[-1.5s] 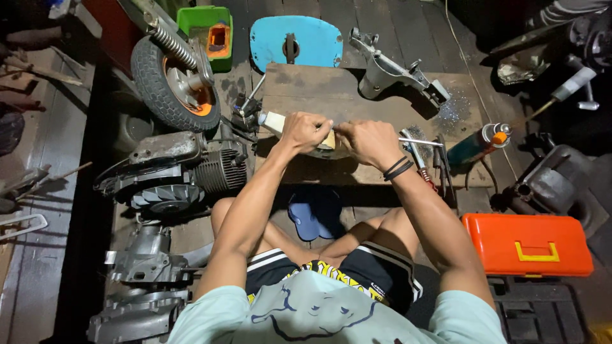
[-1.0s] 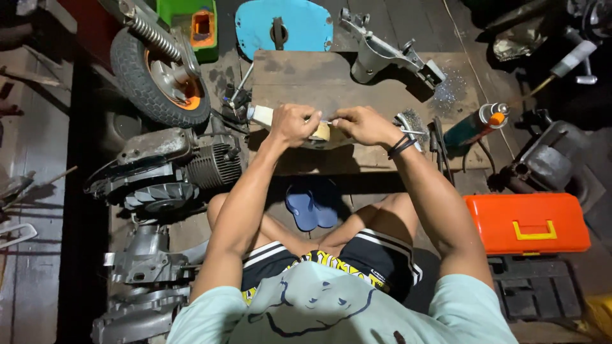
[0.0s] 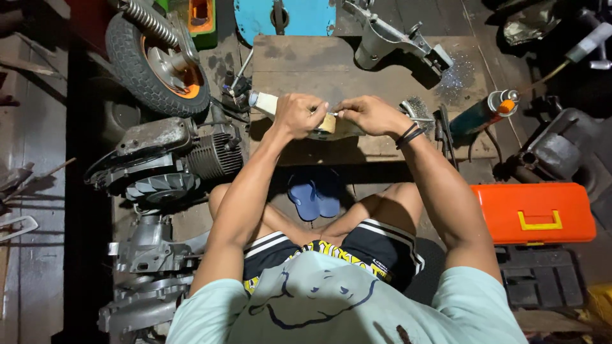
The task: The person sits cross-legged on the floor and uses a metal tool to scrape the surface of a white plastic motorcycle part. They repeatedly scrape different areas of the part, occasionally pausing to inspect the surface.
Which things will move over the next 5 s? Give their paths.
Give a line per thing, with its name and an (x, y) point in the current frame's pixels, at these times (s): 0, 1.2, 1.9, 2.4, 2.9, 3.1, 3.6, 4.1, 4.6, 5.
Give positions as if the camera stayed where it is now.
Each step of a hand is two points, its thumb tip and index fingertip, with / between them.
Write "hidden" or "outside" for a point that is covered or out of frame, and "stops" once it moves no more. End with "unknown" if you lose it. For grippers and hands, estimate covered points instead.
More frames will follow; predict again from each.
white plastic handlebar cover: (311, 120) (317, 124) (314, 118) (313, 112) (310, 108) (312, 101) (306, 108) (295, 109) (295, 111) (299, 113)
long thin metal scraper: (382, 118) (395, 119) (393, 122) hidden hidden hidden hidden (367, 111) (369, 111) (372, 115)
left hand: (328, 103)/(313, 117) (338, 108)/(321, 120) (327, 104)/(313, 113) (327, 92)/(312, 105) (332, 85)/(317, 96) (336, 114)/(321, 84) (326, 115)/(300, 102) (311, 122)/(289, 105) (312, 124)/(289, 108) (312, 126)/(296, 108)
right hand: (339, 113)/(333, 115) (345, 117)/(341, 116) (359, 106)/(357, 106) (333, 99)/(339, 103) (335, 86)/(345, 100) (340, 86)/(351, 98) (330, 91)/(340, 104) (331, 100)/(326, 107) (330, 102)/(326, 104) (333, 108)/(328, 107)

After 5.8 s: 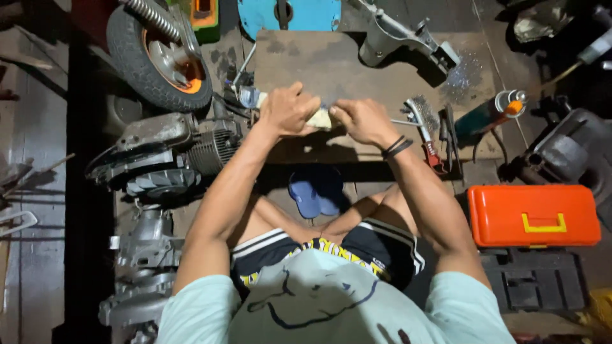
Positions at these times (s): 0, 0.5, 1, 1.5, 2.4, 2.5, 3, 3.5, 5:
long thin metal scraper: (375, 117) (372, 114) (373, 112) (376, 110) (388, 110) (389, 110) (397, 109) (386, 114) (383, 101)
left hand: (321, 126)/(308, 110) (318, 125)/(303, 109) (316, 125)/(299, 111) (315, 125)/(299, 109) (317, 128)/(302, 112) (317, 128)/(305, 112) (320, 131)/(308, 116) (316, 126)/(299, 112) (325, 125)/(294, 110)
right hand: (334, 110)/(337, 118) (332, 105)/(335, 115) (328, 109)/(329, 114) (331, 108)/(330, 111) (332, 112)/(337, 119) (334, 113)/(340, 119) (337, 118)/(344, 120) (346, 99)/(351, 97) (337, 108)/(334, 106)

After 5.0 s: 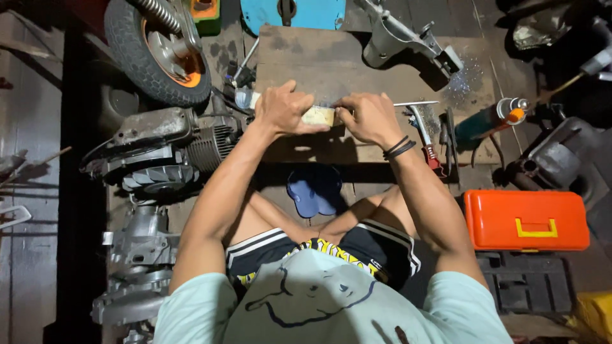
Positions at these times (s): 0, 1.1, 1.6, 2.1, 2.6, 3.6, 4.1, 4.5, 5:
white plastic handlebar cover: (303, 113) (308, 117) (311, 121) (313, 129) (301, 116) (310, 116) (305, 106) stops
long thin metal scraper: (387, 105) (392, 108) (387, 113) (393, 117) (394, 119) (368, 95) (358, 85) (359, 88) (361, 89)
left hand: (329, 128)/(298, 111) (336, 131)/(305, 116) (336, 137)/(312, 118) (338, 144)/(312, 125) (328, 127)/(299, 114) (320, 113)/(291, 108) (308, 80)/(284, 81) stops
right hand: (341, 110)/(337, 109) (343, 112)/(342, 111) (339, 117)/(337, 115) (346, 121)/(346, 121) (363, 101)/(366, 103) (358, 101)/(367, 103) (350, 85)/(357, 86) (350, 86)/(358, 90) (352, 87)/(359, 91)

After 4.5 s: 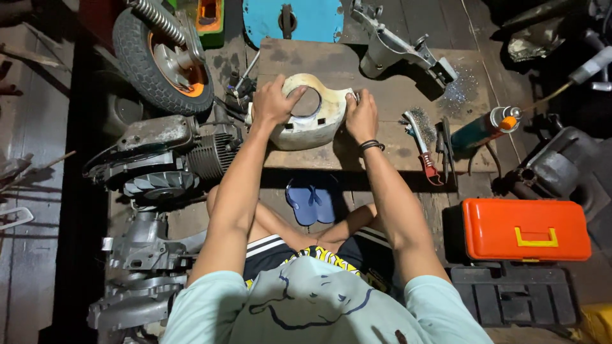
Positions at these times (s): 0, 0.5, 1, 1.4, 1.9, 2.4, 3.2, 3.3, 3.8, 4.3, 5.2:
long thin metal scraper: (357, 97) (359, 98) (361, 101) (371, 97) (385, 91) (403, 83) (415, 71) (405, 74) (397, 97) (398, 92) (394, 87)
right hand: (348, 95)/(356, 98) (350, 95)/(357, 99) (346, 96)/(365, 93) (342, 98)/(356, 99) (344, 99)/(355, 104) (392, 73)/(389, 87) (372, 96)/(423, 67) (364, 96)/(407, 74) (362, 96)/(366, 97) (361, 98)/(366, 99) (351, 100)/(354, 100)

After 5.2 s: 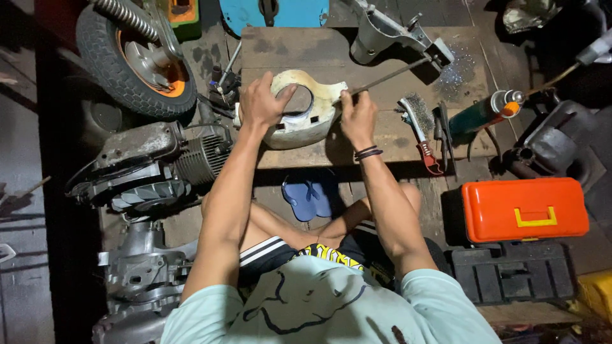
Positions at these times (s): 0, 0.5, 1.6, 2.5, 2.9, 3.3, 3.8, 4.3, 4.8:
long thin metal scraper: (388, 77) (386, 89) (389, 83) (404, 84) (395, 68) (379, 63) stops
right hand: (343, 94)/(347, 93) (348, 94)/(352, 94) (349, 91)/(353, 93) (363, 95)/(362, 89) (365, 77)/(364, 83) (351, 80)/(358, 91) (353, 77)/(360, 89) (348, 81)/(355, 90) (344, 81)/(351, 91)

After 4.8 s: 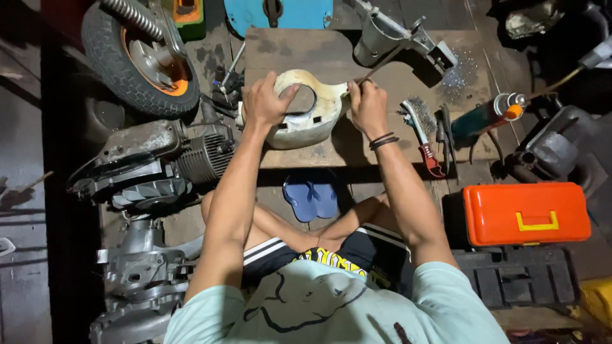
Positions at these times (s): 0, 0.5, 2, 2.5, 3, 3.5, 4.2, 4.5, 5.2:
long thin metal scraper: (382, 62) (394, 63) (418, 106) (409, 129) (405, 129) (374, 97) (397, 82) (403, 73) (384, 66)
left hand: (300, 87)/(276, 90) (301, 90)/(276, 90) (301, 88)/(275, 90) (296, 113)/(271, 107) (295, 101)/(268, 100) (289, 87)/(266, 91) (300, 85)/(278, 87) (301, 84)/(286, 69) (302, 82)/(286, 67)
right hand: (348, 82)/(355, 92) (359, 79)/(363, 89) (381, 114)/(376, 113) (381, 119)/(376, 112) (370, 110)/(368, 105) (349, 116)/(350, 115) (363, 98)/(361, 104) (364, 81)/(363, 80) (355, 78)/(354, 85)

